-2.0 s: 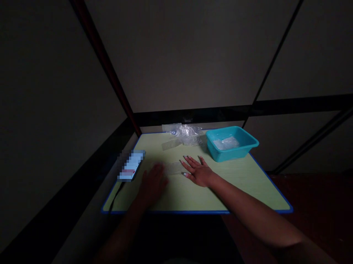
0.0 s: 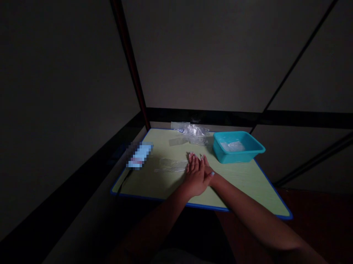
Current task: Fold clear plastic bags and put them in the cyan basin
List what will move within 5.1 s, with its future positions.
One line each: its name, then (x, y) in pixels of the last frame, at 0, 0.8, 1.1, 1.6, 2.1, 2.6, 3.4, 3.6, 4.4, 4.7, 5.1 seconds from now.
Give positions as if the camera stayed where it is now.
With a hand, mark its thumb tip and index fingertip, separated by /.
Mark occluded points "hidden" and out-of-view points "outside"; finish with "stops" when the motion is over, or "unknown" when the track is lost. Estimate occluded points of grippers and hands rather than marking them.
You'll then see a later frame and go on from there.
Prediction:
clear plastic bag: (176, 166) (179, 166) (178, 166) (180, 166) (180, 165) (181, 165) (179, 166) (175, 166) (180, 167) (183, 166) (187, 164)
left hand: (213, 174)/(203, 159) (177, 181)/(176, 168) (164, 179)/(163, 167) (182, 181)/(177, 166) (179, 172)/(177, 161) (184, 173)/(179, 160) (168, 165)/(162, 156) (166, 163)/(164, 154) (167, 165)/(165, 157) (180, 168)/(178, 158) (191, 172)/(190, 160)

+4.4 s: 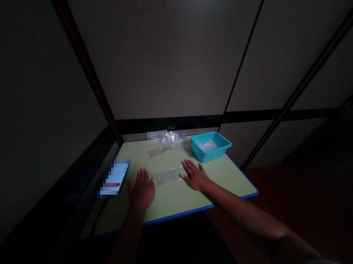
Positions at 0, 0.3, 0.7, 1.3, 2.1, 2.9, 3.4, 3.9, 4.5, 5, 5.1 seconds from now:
clear plastic bag: (165, 177) (168, 176) (172, 173) (171, 175) (171, 174) (172, 175) (174, 178) stops
left hand: (150, 180)/(147, 171) (165, 180)/(161, 169) (178, 179)/(174, 168) (167, 178)/(168, 174) (169, 179)/(169, 181) (178, 186)/(175, 173) (178, 189)/(178, 176) (177, 189)/(175, 175) stops
right hand: (180, 175)/(182, 162) (183, 175)/(184, 161) (182, 181)/(177, 167) (182, 182)/(177, 166) (184, 179)/(184, 178) (189, 171)/(187, 169) (192, 170)/(192, 167) (187, 176)/(190, 169) (190, 176)/(189, 171) (190, 173)/(190, 174) (190, 174)/(190, 174)

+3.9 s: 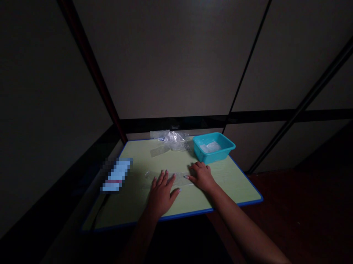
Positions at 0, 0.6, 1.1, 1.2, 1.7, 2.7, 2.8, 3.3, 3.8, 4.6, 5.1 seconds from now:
right hand: (188, 177)/(190, 170) (190, 177)/(190, 172) (190, 175)/(190, 175) (190, 175)/(191, 175) (192, 174)/(192, 173) (191, 171)/(193, 174) (191, 171)/(193, 173) (193, 171)/(195, 173) (189, 175)/(188, 166) (180, 187)/(179, 169) (191, 197)/(189, 180)

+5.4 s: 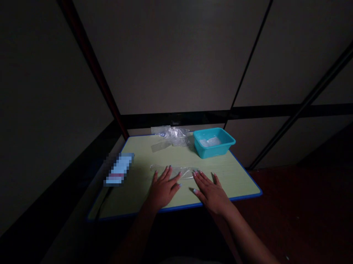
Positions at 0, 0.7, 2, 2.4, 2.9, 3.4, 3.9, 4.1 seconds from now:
clear plastic bag: (178, 173) (172, 174) (169, 175) (169, 174) (175, 173) (173, 173) (161, 174) (159, 174)
left hand: (178, 185)/(181, 174) (147, 193)/(150, 180) (144, 193)/(143, 180) (145, 193)/(143, 179) (180, 181)/(174, 168) (181, 181)/(174, 168) (183, 181)/(174, 169) (182, 181)/(175, 175)
right hand: (194, 190)/(192, 174) (195, 188)/(192, 173) (166, 189)/(166, 173) (191, 167)/(193, 163) (189, 168)/(191, 166) (189, 165)/(189, 165) (170, 160)/(168, 153) (162, 163)/(160, 155)

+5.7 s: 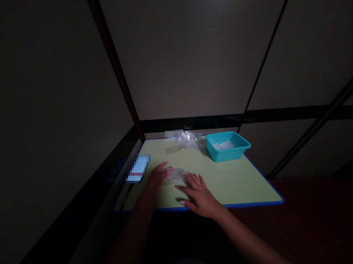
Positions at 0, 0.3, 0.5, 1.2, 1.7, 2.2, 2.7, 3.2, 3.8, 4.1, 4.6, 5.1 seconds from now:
left hand: (171, 170)/(168, 162) (167, 164)/(166, 162) (165, 167)/(164, 165) (164, 171)/(164, 166) (158, 172)/(159, 167) (157, 173)/(159, 168) (156, 173)/(158, 169) (156, 171)/(158, 168) (171, 188)/(172, 177) (170, 187)/(170, 173) (172, 188)/(171, 175) (173, 189)/(173, 176)
right hand: (183, 203)/(178, 187) (177, 205)/(174, 184) (175, 203)/(172, 183) (175, 203)/(174, 181) (173, 203)/(174, 179) (172, 202)/(176, 178) (173, 200)/(173, 181) (173, 201)/(170, 182) (176, 192)/(171, 178) (177, 165)/(172, 165) (173, 170)/(168, 167) (177, 174)/(171, 169)

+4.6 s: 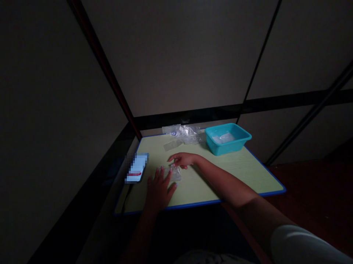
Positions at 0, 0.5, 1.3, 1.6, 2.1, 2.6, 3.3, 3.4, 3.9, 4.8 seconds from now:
clear plastic bag: (171, 173) (170, 173) (169, 174) (171, 174) (172, 175) (171, 175) (171, 174) (171, 174) (170, 167) (179, 169)
left hand: (174, 185)/(171, 171) (174, 186)/(174, 172) (169, 179)/(161, 168) (173, 178)/(173, 167) (170, 177)/(169, 166) (170, 178)/(167, 166) (173, 179)/(168, 167) (175, 181)/(168, 166) (166, 174)/(170, 166) (181, 172)/(182, 170)
right hand: (173, 167)/(168, 163) (178, 170)/(171, 165) (178, 194)/(173, 174) (179, 195)/(173, 179) (184, 196)/(176, 177) (179, 170)/(179, 165) (176, 170)/(175, 165) (175, 168)/(174, 163) (170, 159)/(174, 157) (185, 158)/(183, 154)

